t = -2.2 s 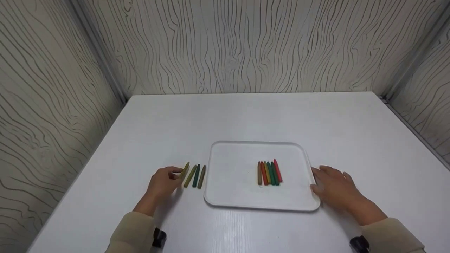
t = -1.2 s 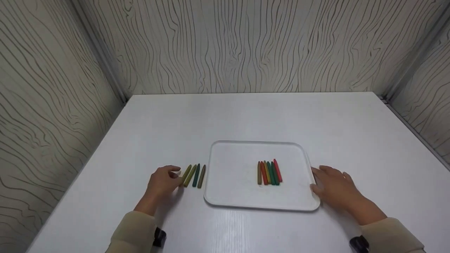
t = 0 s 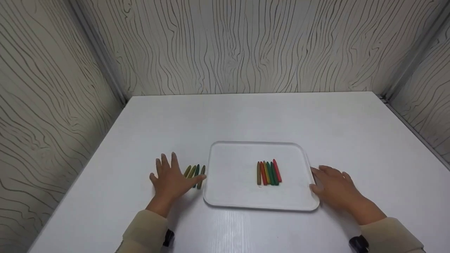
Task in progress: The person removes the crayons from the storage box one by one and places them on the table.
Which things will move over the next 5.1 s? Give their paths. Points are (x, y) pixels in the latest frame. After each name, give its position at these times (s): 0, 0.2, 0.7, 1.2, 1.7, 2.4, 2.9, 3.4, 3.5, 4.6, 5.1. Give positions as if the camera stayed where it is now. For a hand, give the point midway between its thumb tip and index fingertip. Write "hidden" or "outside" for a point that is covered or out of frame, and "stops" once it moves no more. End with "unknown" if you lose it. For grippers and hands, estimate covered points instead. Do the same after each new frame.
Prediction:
brown crayon: (259, 173) (259, 173) (259, 173) (259, 173) (259, 173) (259, 173) (259, 173) (256, 173) (255, 172) (252, 166) (235, 162)
left hand: (194, 170) (200, 169) (219, 165) (236, 165) (249, 168) (261, 177) (265, 182) (263, 180) (261, 180) (256, 175) (239, 171)

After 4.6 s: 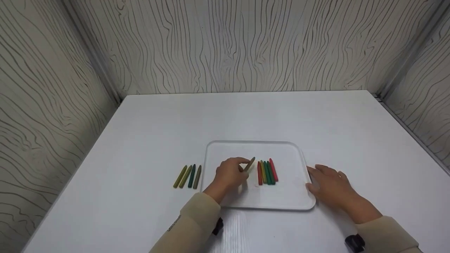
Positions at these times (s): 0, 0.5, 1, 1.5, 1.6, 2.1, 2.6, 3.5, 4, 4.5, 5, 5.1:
brown crayon: (248, 166) (232, 162) (210, 162) (194, 163) (191, 163) (178, 167) (175, 173) stops
left hand: (253, 174) (235, 171) (214, 171) (198, 172) (195, 173) (182, 176) (178, 180) (177, 179) (182, 173) (197, 169) (225, 164) (231, 164)

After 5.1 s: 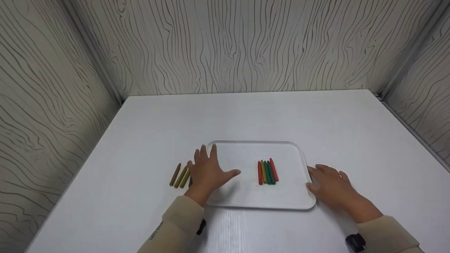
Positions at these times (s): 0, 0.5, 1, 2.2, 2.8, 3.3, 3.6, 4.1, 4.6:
red crayon: (260, 173) (260, 173) (260, 173) (256, 170) (251, 167) (235, 160) (222, 161) (202, 163) (184, 165)
left hand: (231, 164) (253, 170) (261, 176) (261, 179) (256, 175) (240, 169) (228, 169) (208, 171) (189, 173)

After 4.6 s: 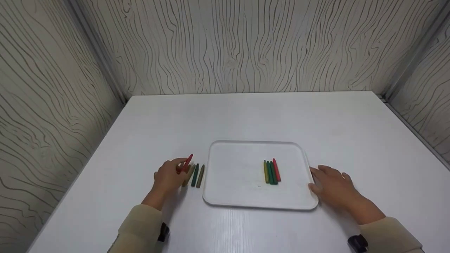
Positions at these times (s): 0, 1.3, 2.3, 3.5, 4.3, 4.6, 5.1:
red crayon: (186, 164) (173, 172) stops
left hand: (192, 172) (175, 180) (183, 171) (238, 166) (261, 170) (267, 174) (272, 182)

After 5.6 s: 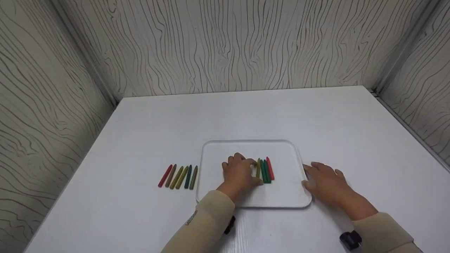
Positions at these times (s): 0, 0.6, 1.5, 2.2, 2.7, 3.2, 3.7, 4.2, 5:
mustard yellow crayon: (258, 169) (255, 166) (236, 159) (209, 159) (185, 163) (170, 165) (161, 172) stops
left hand: (264, 179) (259, 177) (239, 168) (212, 170) (188, 173) (174, 175) (165, 181) (163, 184) (165, 173)

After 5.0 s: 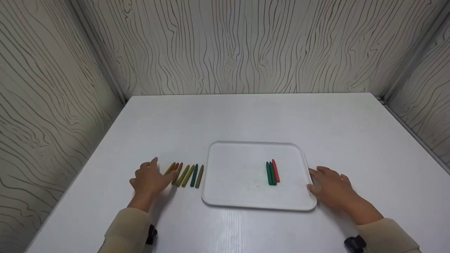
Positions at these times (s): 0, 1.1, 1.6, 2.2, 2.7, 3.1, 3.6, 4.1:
left hand: (172, 171) (225, 164) (248, 166) (268, 175) (275, 183) (274, 182) (269, 180) (264, 178)

